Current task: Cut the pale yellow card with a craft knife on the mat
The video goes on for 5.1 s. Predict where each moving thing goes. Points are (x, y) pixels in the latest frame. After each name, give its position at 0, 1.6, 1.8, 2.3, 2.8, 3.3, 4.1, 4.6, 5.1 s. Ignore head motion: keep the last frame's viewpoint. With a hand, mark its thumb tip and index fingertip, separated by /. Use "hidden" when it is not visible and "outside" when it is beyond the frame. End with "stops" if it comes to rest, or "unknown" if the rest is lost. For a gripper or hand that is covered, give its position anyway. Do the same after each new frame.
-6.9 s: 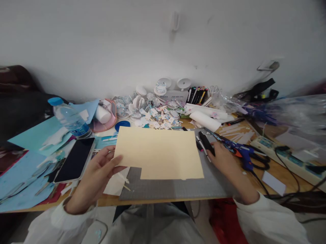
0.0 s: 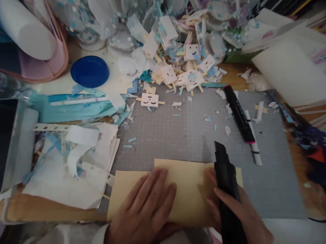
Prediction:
black craft knife: (228, 193) hidden (202, 188) (204, 189) (206, 191) (212, 192) (192, 195) (192, 195) (189, 196)
left hand: (180, 220)/(174, 186) (177, 211)/(174, 179) (177, 212)/(173, 177) (171, 206)/(172, 180) (172, 211)/(171, 184) (175, 213)/(171, 186) (170, 201)/(173, 185) stops

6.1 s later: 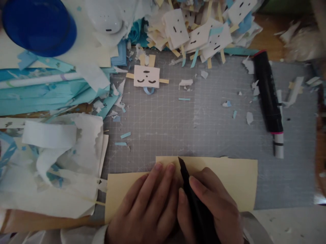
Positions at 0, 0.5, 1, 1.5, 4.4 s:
black craft knife: (198, 207) (197, 207) (197, 207) (197, 212) (227, 201)
left hand: (173, 206)/(177, 186) (174, 206)/(178, 186) (173, 202)/(177, 186) (175, 202)/(179, 183) (181, 202)/(189, 174)
right hand: (183, 189)/(184, 198) (181, 188)/(182, 196) (182, 186)/(187, 203) (187, 190)/(183, 198) (206, 190)/(211, 195)

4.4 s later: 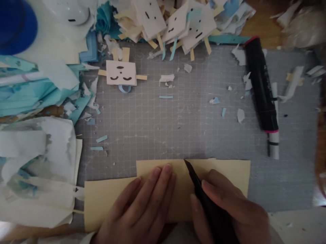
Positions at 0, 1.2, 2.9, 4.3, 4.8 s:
black craft knife: (211, 209) (210, 223) outside outside (218, 243)
left hand: (162, 210)/(174, 179) (174, 214)/(174, 176) (159, 224)/(165, 203) (154, 230)/(163, 207) (150, 226)/(162, 209)
right hand: (191, 196)/(194, 202) (191, 200)/(195, 216) (234, 238)/(227, 206) (161, 204)/(172, 209) (162, 205)/(172, 209)

